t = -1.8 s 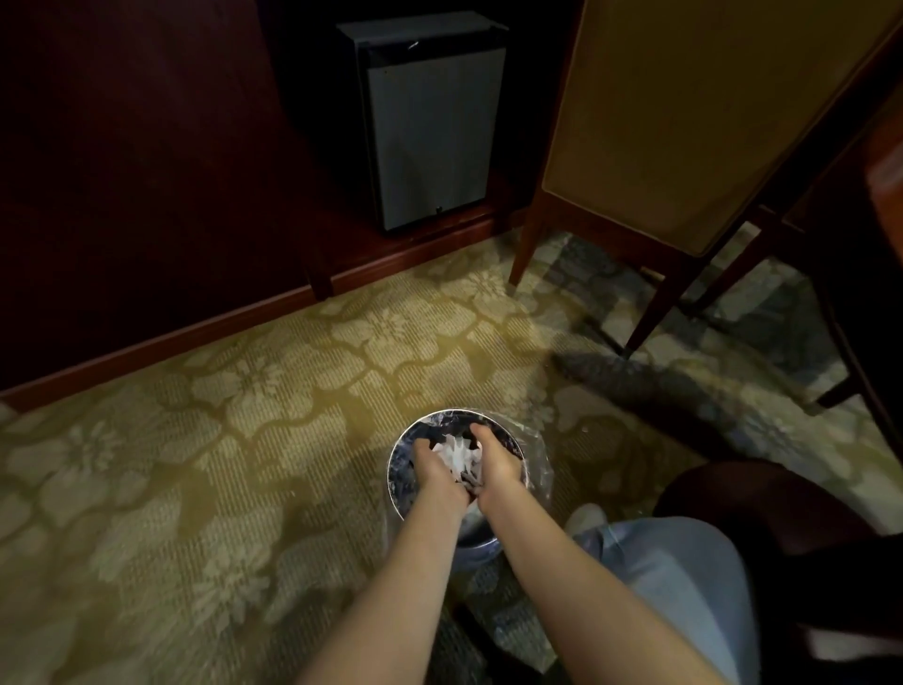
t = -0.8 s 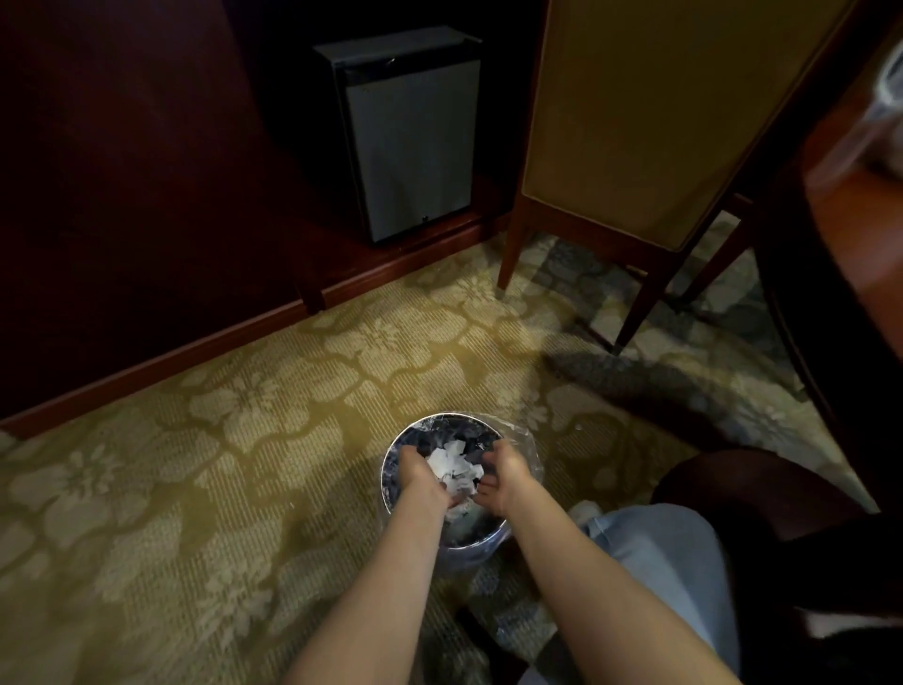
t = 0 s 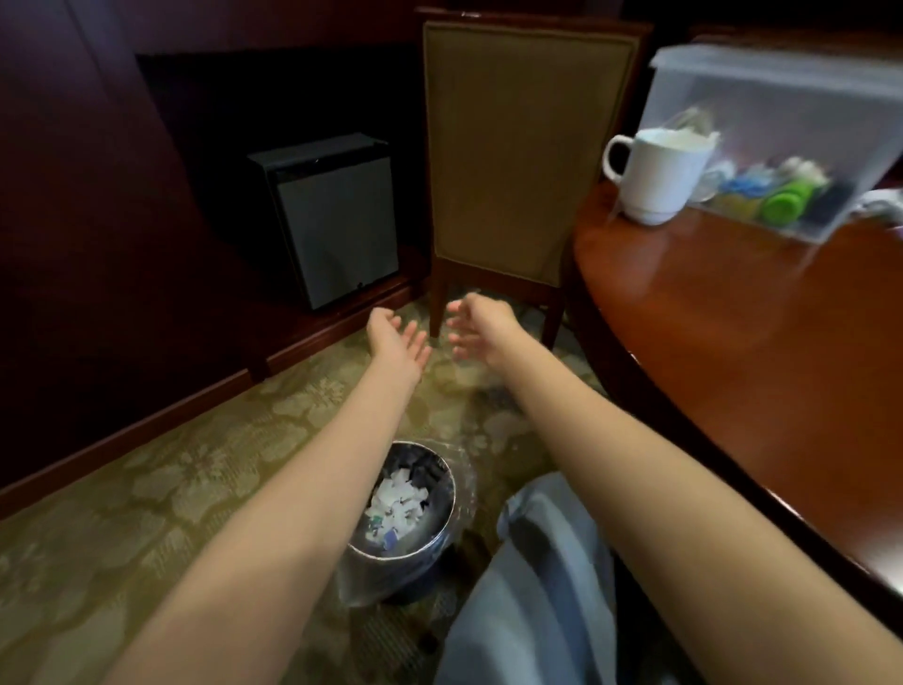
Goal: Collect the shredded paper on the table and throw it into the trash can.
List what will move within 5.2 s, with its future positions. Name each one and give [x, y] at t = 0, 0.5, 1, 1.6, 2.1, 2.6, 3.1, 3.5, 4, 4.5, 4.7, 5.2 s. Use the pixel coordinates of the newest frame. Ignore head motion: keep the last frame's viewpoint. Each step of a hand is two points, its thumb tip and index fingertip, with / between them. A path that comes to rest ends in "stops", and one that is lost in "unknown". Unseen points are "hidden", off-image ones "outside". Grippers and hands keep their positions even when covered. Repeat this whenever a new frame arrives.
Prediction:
left hand: [398, 313]/[411, 314] [621, 223]/[629, 221] outside outside outside outside outside outside outside outside outside outside
right hand: [460, 309]/[445, 310] [706, 222]/[693, 220] outside outside outside outside outside outside outside outside outside outside

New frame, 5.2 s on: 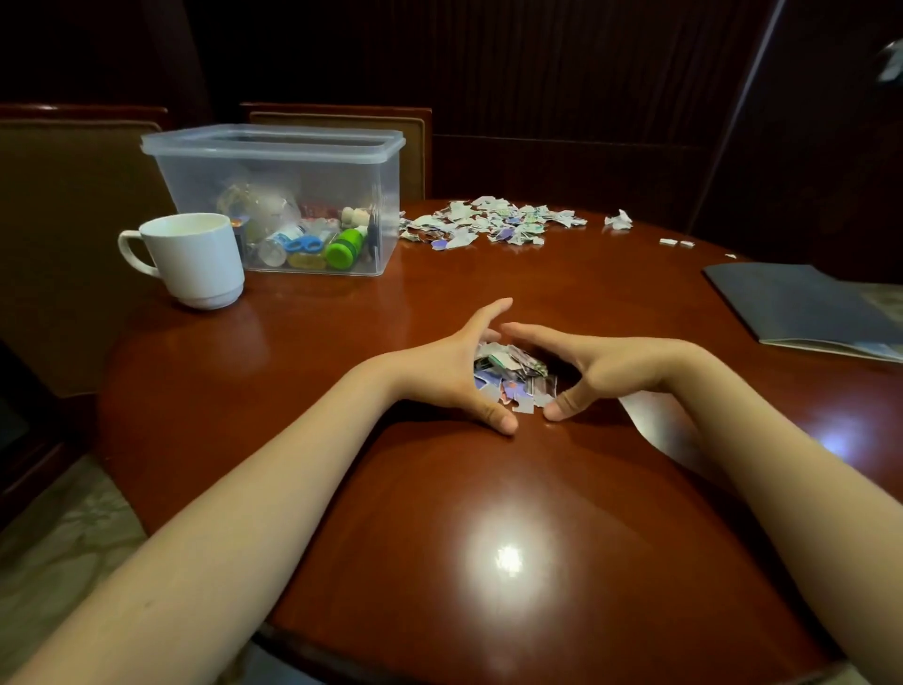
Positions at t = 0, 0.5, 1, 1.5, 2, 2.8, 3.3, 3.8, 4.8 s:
bunch of torn paper scraps: [511, 377] [508, 359] [510, 376] [506, 362] [496, 362] [478, 359] [462, 354] [460, 352] [458, 365]
left hand: [514, 425]/[510, 298] [545, 418]/[523, 278] [543, 394]/[521, 287] [528, 377]/[515, 317] [514, 358]/[512, 336] [498, 308]/[486, 323] [477, 293]/[470, 329] [474, 294]/[469, 328] [446, 304]/[453, 324]
right hand: [537, 420]/[497, 328] [488, 380]/[479, 308] [490, 357]/[478, 355] [489, 356]/[479, 350] [477, 413]/[476, 358] [471, 389]/[456, 361] [430, 417]/[445, 373] [459, 398]/[463, 398] [475, 385]/[478, 390]

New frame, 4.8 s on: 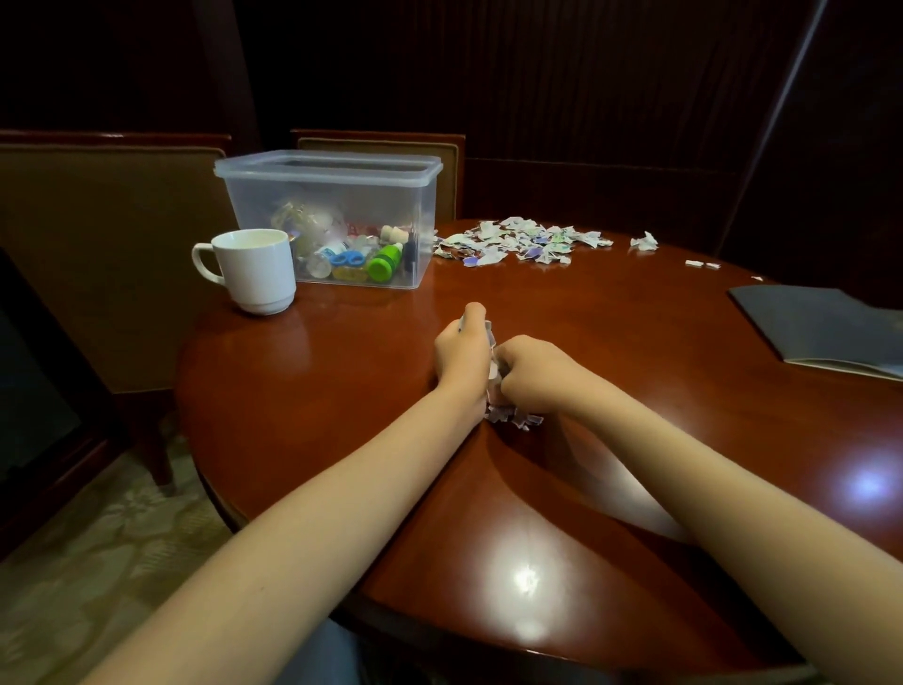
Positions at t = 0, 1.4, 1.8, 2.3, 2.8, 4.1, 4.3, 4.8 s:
bunch of torn paper scraps: [495, 367] [185, 329] outside outside outside outside stops
left hand: [481, 314]/[488, 332] [198, 322]/[203, 324] outside outside outside/[48, 677] outside outside outside
right hand: [506, 389]/[510, 393] [192, 334]/[207, 326] outside outside outside outside/[68, 684] [44, 637]/[22, 636] [46, 415]/[45, 419]

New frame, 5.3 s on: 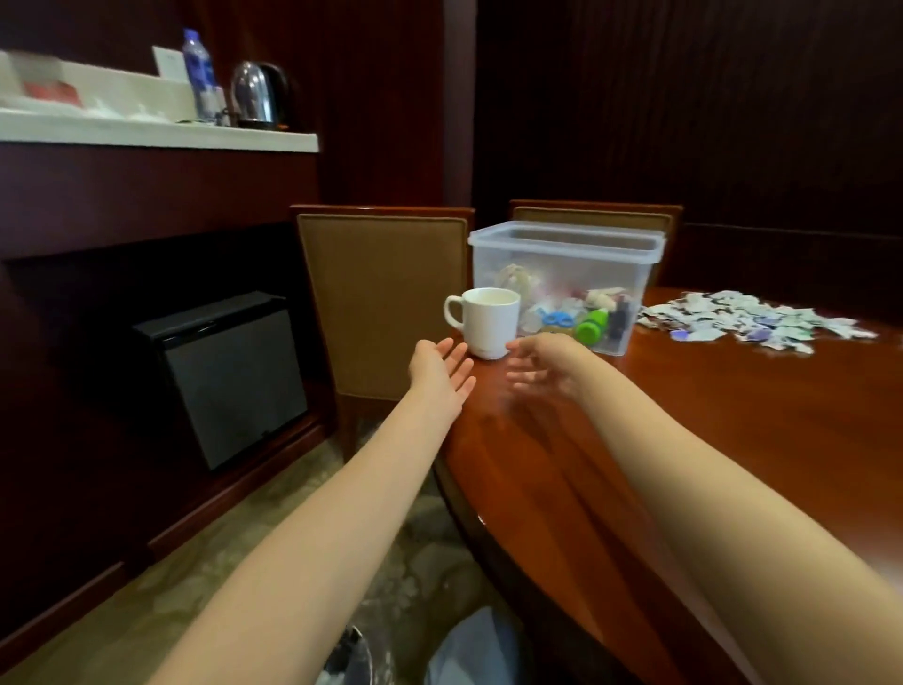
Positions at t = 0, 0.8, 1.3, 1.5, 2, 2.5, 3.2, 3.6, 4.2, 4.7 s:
bunch of torn paper scraps: hidden [751, 326] [751, 326] [745, 327] [729, 337] [718, 359] [724, 374] [734, 408] [765, 472] [761, 454]
left hand: [438, 354]/[457, 338] [694, 353]/[714, 362] [710, 336]/[699, 326] [708, 332]/[689, 313] [712, 334]/[701, 319] [721, 335]/[718, 347] [707, 351]/[716, 357] [716, 383]/[725, 392] [723, 413]/[745, 425] [781, 410]/[744, 384]
right hand: [514, 353]/[502, 350] [840, 399]/[826, 384] [803, 348]/[811, 333] [798, 333]/[813, 319] [735, 326]/[718, 335] [726, 331]/[725, 325] [721, 369]/[705, 366] [734, 402]/[713, 400] [731, 511]/[711, 419] [712, 474]/[737, 398]

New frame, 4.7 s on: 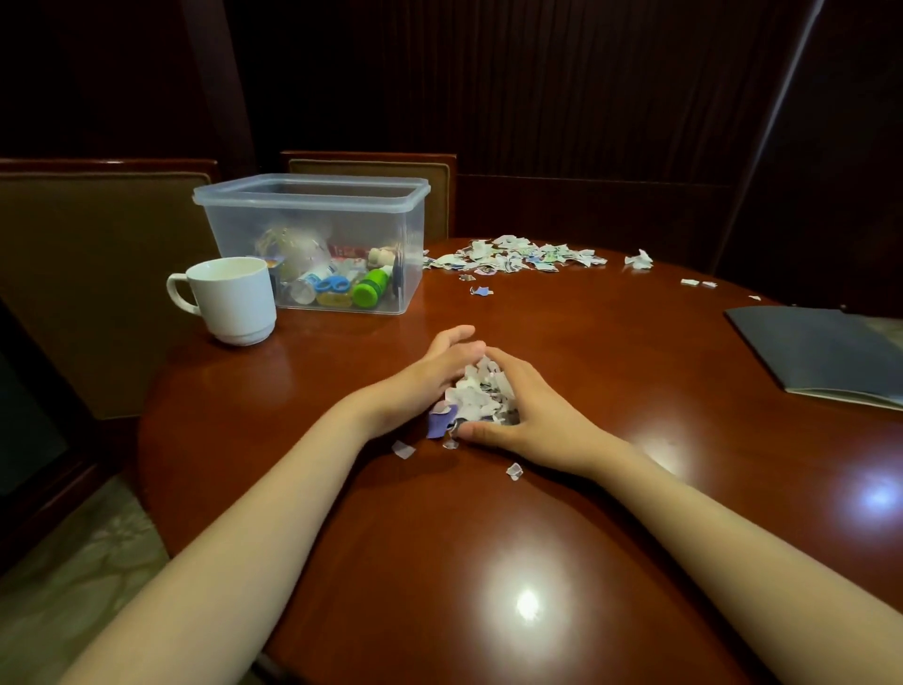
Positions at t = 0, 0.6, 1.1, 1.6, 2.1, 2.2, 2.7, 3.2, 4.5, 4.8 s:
bunch of torn paper scraps: [476, 400] [482, 410] [482, 393] [505, 381] [542, 385] [544, 390] [563, 389] [554, 399] [540, 400] [527, 399]
left hand: [500, 347]/[484, 325] [443, 444]/[459, 354] [503, 453]/[488, 331] [537, 435]/[495, 322] [572, 429]/[529, 326] [572, 429]/[539, 340] [556, 409]/[542, 392] [552, 407]/[527, 395] [505, 368]/[497, 375] [508, 376]/[492, 375]
right hand: [456, 424]/[479, 340] [497, 471]/[486, 360] [471, 408]/[477, 349] [515, 353]/[506, 358] [552, 375]/[544, 355] [546, 383]/[529, 374] [583, 376]/[553, 373] [535, 393]/[529, 390] [551, 381]/[535, 354] [529, 387]/[512, 381]

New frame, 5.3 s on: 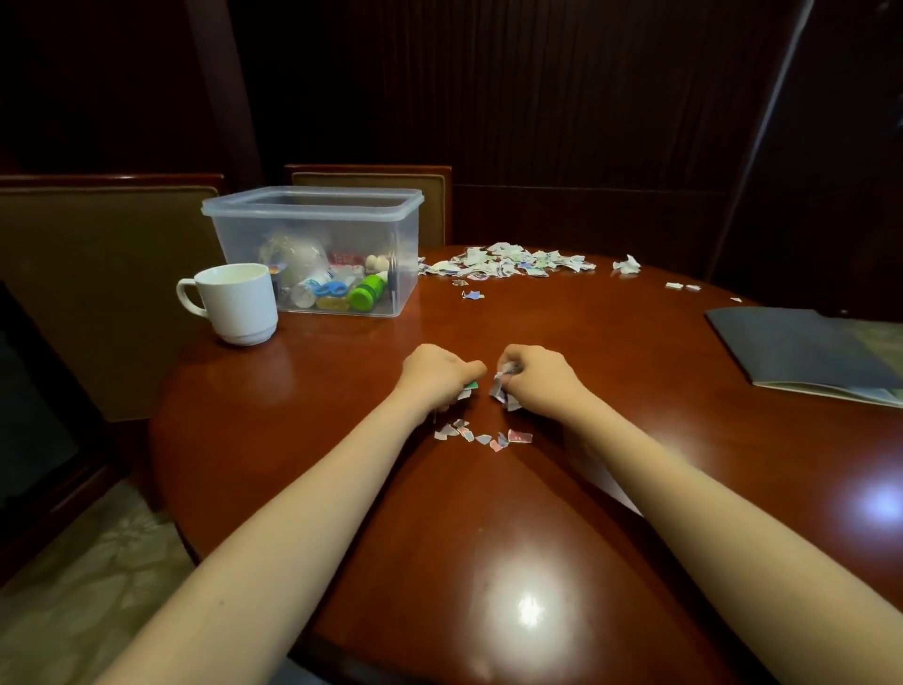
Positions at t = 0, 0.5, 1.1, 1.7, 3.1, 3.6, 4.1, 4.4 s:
bunch of torn paper scraps: [497, 387] [430, 350] [196, 367] outside outside outside outside outside
left hand: [482, 360]/[467, 383] [417, 314]/[399, 330] [194, 331]/[163, 353] outside outside outside outside outside
right hand: [506, 371]/[495, 373] [443, 343]/[433, 341] [216, 361]/[186, 348] outside outside outside outside outside

